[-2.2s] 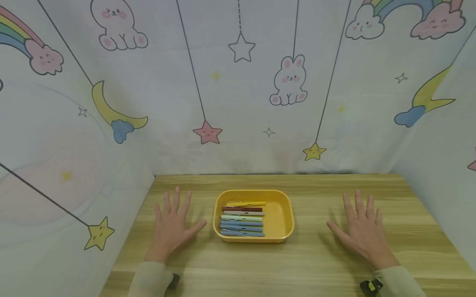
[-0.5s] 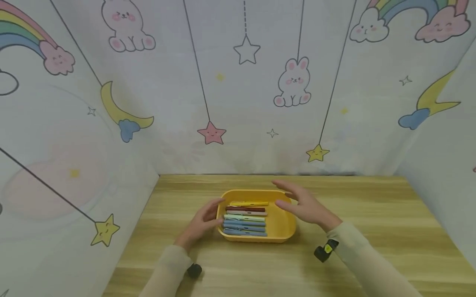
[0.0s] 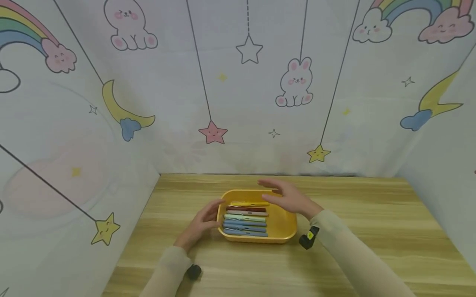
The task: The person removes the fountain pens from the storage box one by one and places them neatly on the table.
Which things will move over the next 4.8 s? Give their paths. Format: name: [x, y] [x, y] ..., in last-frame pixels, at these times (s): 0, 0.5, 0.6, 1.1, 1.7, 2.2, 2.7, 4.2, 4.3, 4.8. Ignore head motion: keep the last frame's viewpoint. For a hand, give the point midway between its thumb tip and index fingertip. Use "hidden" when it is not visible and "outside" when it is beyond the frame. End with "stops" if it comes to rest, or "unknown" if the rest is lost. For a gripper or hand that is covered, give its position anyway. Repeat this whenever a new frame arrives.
right hand: [255, 188] [251, 193] [250, 195] [250, 202] [251, 202] [254, 206] [253, 206] [255, 199] stops

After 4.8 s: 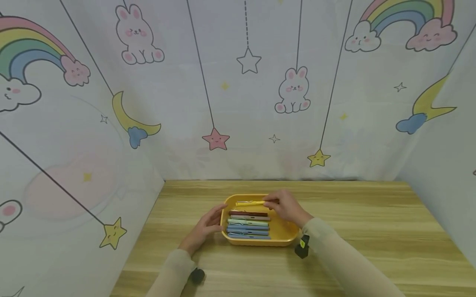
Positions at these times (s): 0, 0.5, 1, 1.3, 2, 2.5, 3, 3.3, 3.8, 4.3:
yellow fountain pen: [256, 203] [263, 198] [267, 198] [274, 198] [291, 193] [307, 192] [316, 195] [317, 200] [317, 204] [318, 204]
right hand: [259, 202] [265, 197] [270, 196] [276, 196] [293, 191] [308, 191] [315, 194] [315, 198] [316, 201] [317, 203]

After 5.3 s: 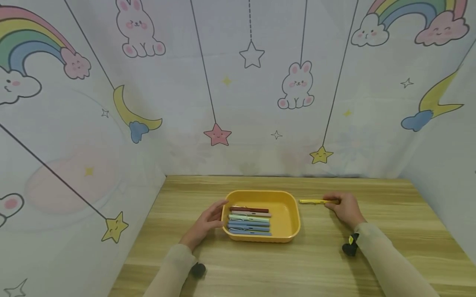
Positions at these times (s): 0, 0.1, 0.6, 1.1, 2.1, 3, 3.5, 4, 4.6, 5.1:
right hand: [318, 199] [319, 199] [321, 196] [315, 185] [282, 184] [263, 187] [258, 193] [255, 196] [255, 204] [256, 207]

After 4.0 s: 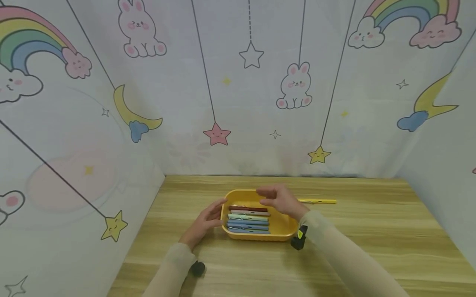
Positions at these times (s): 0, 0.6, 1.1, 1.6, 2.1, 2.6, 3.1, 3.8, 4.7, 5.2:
dark red fountain pen: [248, 209] [248, 209] [249, 208] [251, 209] [252, 209] [252, 209] [253, 206] [254, 203] [259, 200] [267, 198]
right hand: [254, 195] [254, 203] [255, 206] [254, 208] [254, 208] [255, 206] [256, 205] [257, 205] [263, 199] [270, 196]

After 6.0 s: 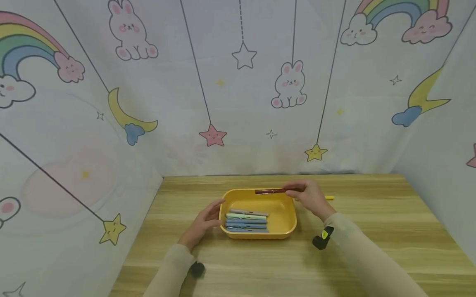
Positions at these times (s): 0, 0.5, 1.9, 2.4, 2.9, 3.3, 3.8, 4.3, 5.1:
dark red fountain pen: [276, 191] [294, 189] [315, 201] [316, 206] stops
right hand: [280, 188] [297, 185] [316, 198] [318, 202] stops

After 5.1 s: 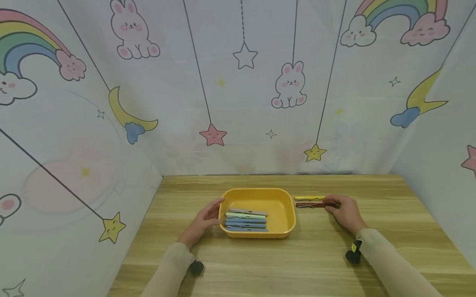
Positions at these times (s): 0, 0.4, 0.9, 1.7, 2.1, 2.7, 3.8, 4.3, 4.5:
right hand: [319, 202] [318, 193] [299, 185] [270, 188] [260, 191] [255, 199] [252, 213] stops

